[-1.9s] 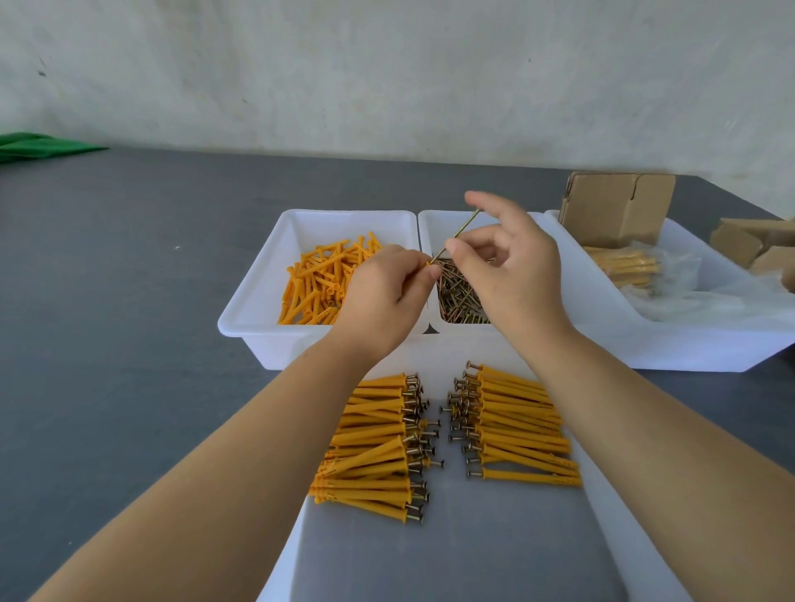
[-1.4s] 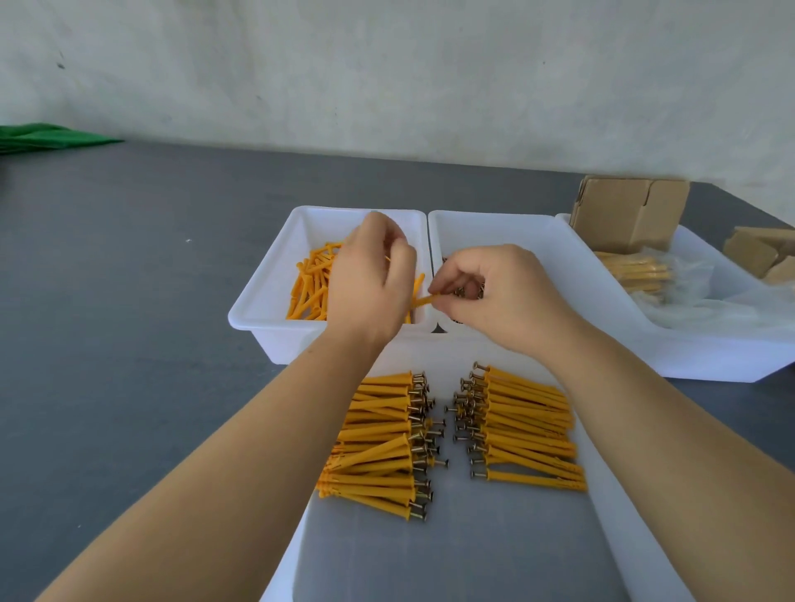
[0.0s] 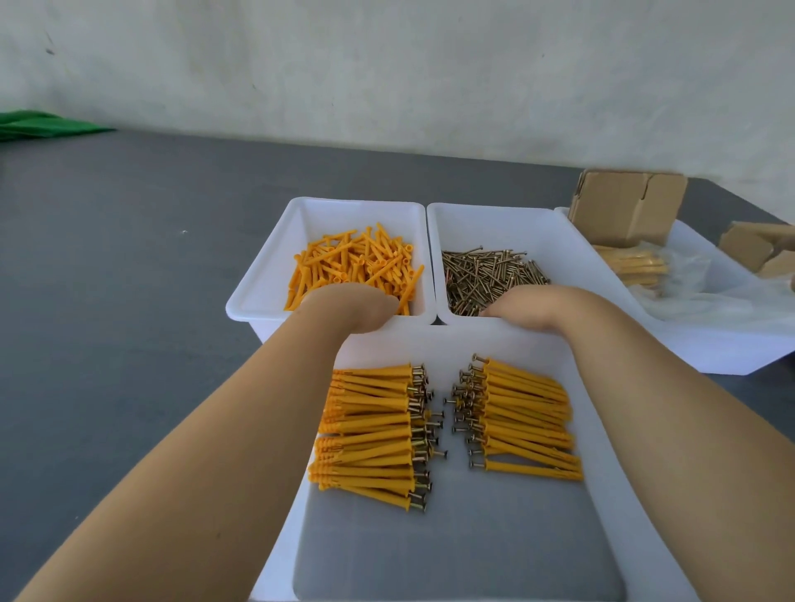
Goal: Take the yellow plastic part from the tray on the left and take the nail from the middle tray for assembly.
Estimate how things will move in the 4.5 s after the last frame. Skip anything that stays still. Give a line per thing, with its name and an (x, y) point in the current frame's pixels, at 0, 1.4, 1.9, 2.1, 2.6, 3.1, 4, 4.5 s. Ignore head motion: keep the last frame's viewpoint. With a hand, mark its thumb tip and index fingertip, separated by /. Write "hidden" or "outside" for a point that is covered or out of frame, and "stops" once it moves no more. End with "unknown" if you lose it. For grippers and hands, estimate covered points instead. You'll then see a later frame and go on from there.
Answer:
yellow plastic wall plug: hidden (379, 259) (387, 259) (402, 264) (440, 276) (424, 272) (365, 399) (370, 404)
long metal nail: hidden (475, 287) (489, 246) (500, 224) (479, 241) (446, 261) (411, 398) (421, 404)
left hand: (389, 297)/(367, 297) (404, 280)/(395, 242) (420, 237)/(412, 239) (439, 248)/(446, 244) (454, 268)/(444, 232) (446, 263)/(441, 221) (346, 236)/(344, 221) (371, 294)/(361, 309)
right hand: (481, 312)/(476, 325) (491, 287)/(476, 283) (481, 260)/(481, 234) (497, 231)/(518, 180) (476, 241)/(490, 205) (451, 248)/(438, 247) (393, 403)/(391, 391) (379, 386)/(386, 389)

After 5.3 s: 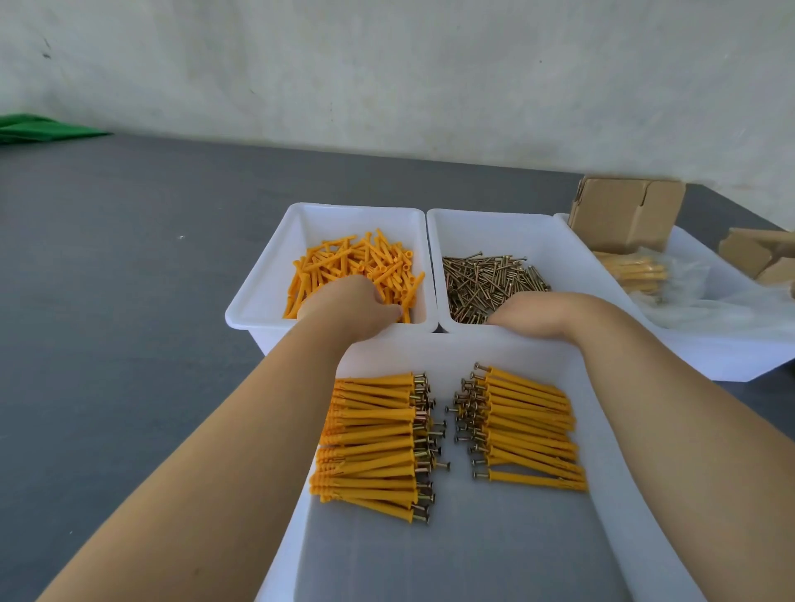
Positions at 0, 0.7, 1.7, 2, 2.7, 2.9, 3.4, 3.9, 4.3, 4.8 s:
yellow plastic wall plug: hidden (383, 250) (398, 259) (404, 265) (419, 280) (423, 284) (383, 384) hidden hidden hidden
long metal nail: hidden hidden (464, 321) (458, 274) (443, 278) (438, 279) (428, 376) hidden hidden hidden
left hand: (393, 306)/(372, 324) (394, 248)/(399, 236) (407, 250)/(412, 242) (429, 265)/(439, 260) (432, 273)/(442, 244) (402, 265)/(415, 228) (327, 236)/(332, 223) (390, 302)/(371, 330) (402, 304)/(375, 307) (369, 287)/(381, 273)
right hand: (487, 319)/(493, 341) (480, 316)/(481, 328) (474, 325)/(467, 316) (477, 279)/(471, 278) (435, 263)/(432, 223) (439, 267)/(423, 259) (417, 372)/(406, 371) (464, 268)/(466, 286) (477, 316)/(473, 335) (483, 320)/(475, 324)

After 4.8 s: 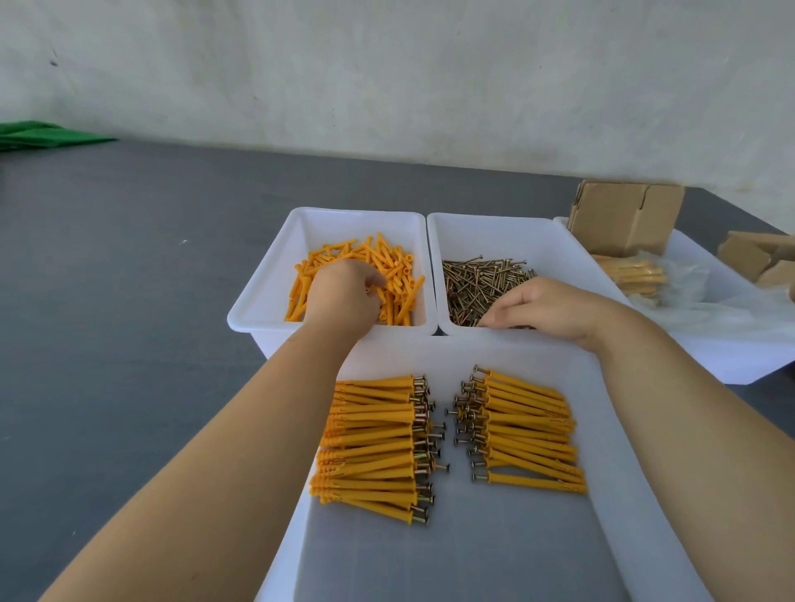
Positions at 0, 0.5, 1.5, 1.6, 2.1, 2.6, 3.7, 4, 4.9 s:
yellow plastic wall plug: hidden hidden (436, 270) (433, 271) (438, 285) (393, 346) hidden hidden hidden
long metal nail: hidden (477, 289) (473, 256) (473, 254) (458, 299) (443, 343) hidden hidden hidden
left hand: (369, 290)/(381, 276) (424, 274)/(411, 300) (437, 271)/(424, 286) (434, 271)/(417, 288) (429, 287)/(429, 303) (355, 239)/(374, 235) (390, 307)/(370, 312) (401, 313)/(374, 325) (419, 322)/(394, 337)
right hand: (482, 323)/(474, 327) (487, 284)/(479, 279) (503, 227)/(477, 248) (511, 220)/(484, 242) (447, 262)/(438, 289) (430, 346)/(432, 343) (484, 321)/(483, 337) (472, 318)/(471, 327) (469, 321)/(468, 316)

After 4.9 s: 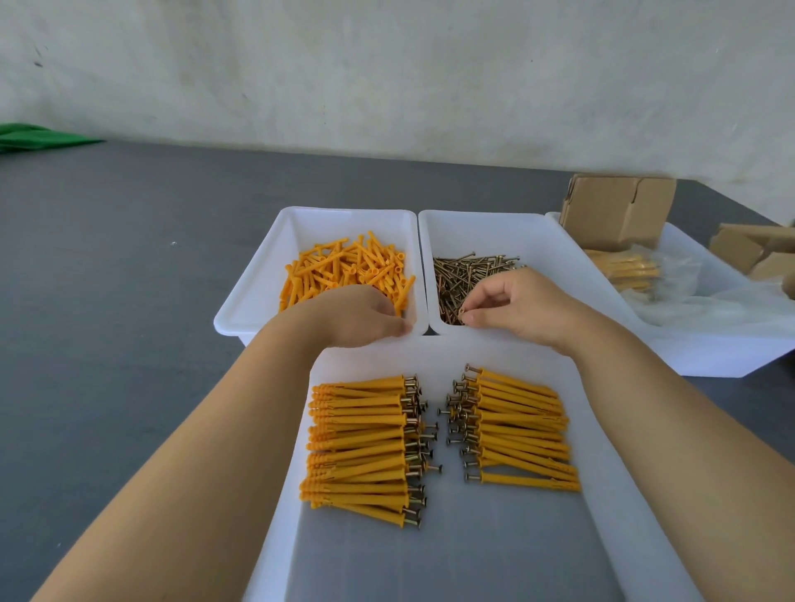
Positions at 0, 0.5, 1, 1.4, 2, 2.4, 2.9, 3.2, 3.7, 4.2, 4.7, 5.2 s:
yellow plastic wall plug: hidden hidden (406, 283) (421, 279) (421, 326) (359, 440) hidden hidden hidden hidden hidden hidden
long metal nail: (463, 312) (481, 277) (470, 252) (453, 261) (441, 327) (410, 429) hidden hidden hidden hidden hidden hidden
yellow plastic wall plug: hidden hidden hidden hidden hidden hidden hidden hidden (365, 290) (381, 244) (436, 277) (419, 303)
long metal nail: hidden hidden hidden hidden hidden hidden hidden hidden hidden (478, 282) (478, 243) (442, 296)
left hand: (409, 321)/(383, 338) (409, 289)/(420, 275) (429, 282)/(437, 277) (424, 278)/(422, 252) (425, 288)/(422, 272) (347, 261)/(349, 263) (386, 305)/(363, 320) (394, 306)/(370, 305) (365, 297)/(373, 303) (374, 249)/(391, 218) (436, 280)/(446, 271) (447, 302)/(436, 261)
right hand: (460, 319)/(459, 314) (479, 271)/(473, 263) (500, 227)/(497, 217) (478, 240)/(474, 234) (428, 322)/(435, 324) (393, 431)/(402, 426) (412, 298)/(433, 317) (459, 313)/(478, 322) (461, 319)/(473, 341) (470, 291)/(467, 294) (491, 229)/(502, 209) (433, 290)/(426, 286)

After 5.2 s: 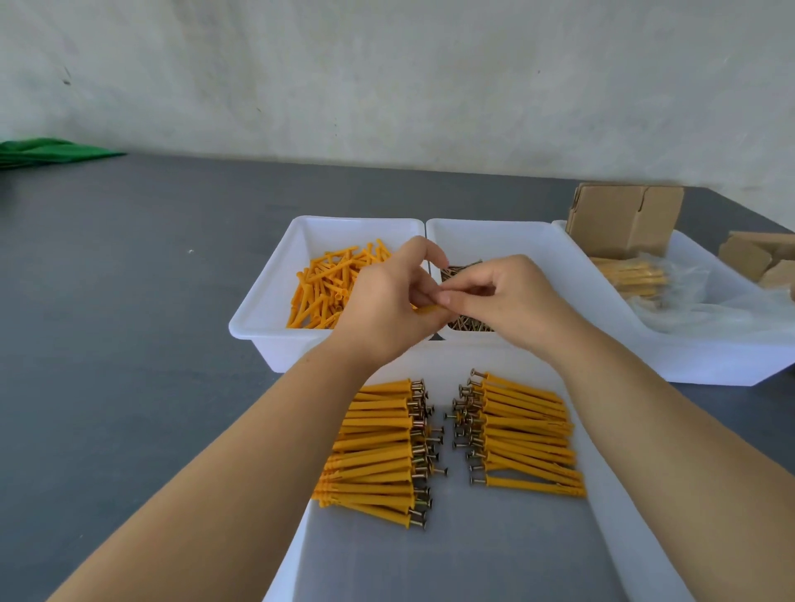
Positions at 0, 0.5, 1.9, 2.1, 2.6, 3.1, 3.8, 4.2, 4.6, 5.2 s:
yellow plastic wall plug: (425, 309) (373, 418) hidden hidden hidden hidden hidden hidden hidden hidden
long metal nail: (447, 302) (420, 406) hidden hidden hidden hidden hidden hidden hidden hidden
left hand: (453, 307)/(441, 268) (352, 259)/(356, 259) (365, 283)/(363, 259) (376, 268)/(365, 243) (401, 280)/(398, 276) (390, 304)/(398, 304) (380, 300)/(393, 292) (382, 302)/(393, 294) (374, 301)/(393, 291) (383, 286)/(402, 273)
right hand: (438, 296)/(431, 292) (404, 403)/(408, 402) (485, 326)/(486, 348) (489, 328)/(492, 330) (492, 332)/(488, 318) (491, 325)/(487, 314) (457, 276)/(478, 256) (459, 307)/(473, 278) (501, 321)/(502, 328) (486, 318)/(477, 317)

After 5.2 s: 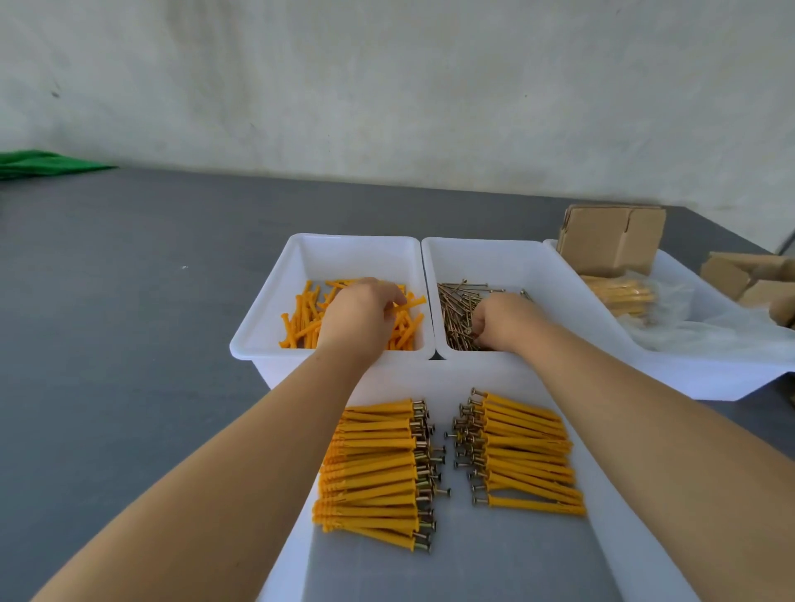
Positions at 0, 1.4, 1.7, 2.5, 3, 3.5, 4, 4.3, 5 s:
yellow plastic wall plug: (407, 304) (456, 309) (442, 311) (379, 497) (363, 573) stops
long metal nail: hidden (503, 282) (471, 296) (432, 486) (427, 576) stops
long metal nail: hidden hidden hidden hidden hidden hidden hidden (495, 305) (461, 290)
left hand: (383, 305)/(402, 292) (441, 308)/(454, 302) (435, 307)/(442, 309) (348, 294)/(362, 300) (377, 327)/(362, 354) (350, 322)/(373, 311) (356, 291)/(371, 270) (387, 290)/(397, 286) (428, 309)/(434, 290)
right hand: (483, 336)/(474, 335) (496, 279)/(516, 257) (484, 280)/(479, 278) (420, 488)/(423, 479) (373, 469)/(400, 451) (486, 350)/(481, 341) (493, 340)/(493, 339) (497, 299)/(501, 274) (477, 275)/(487, 263)

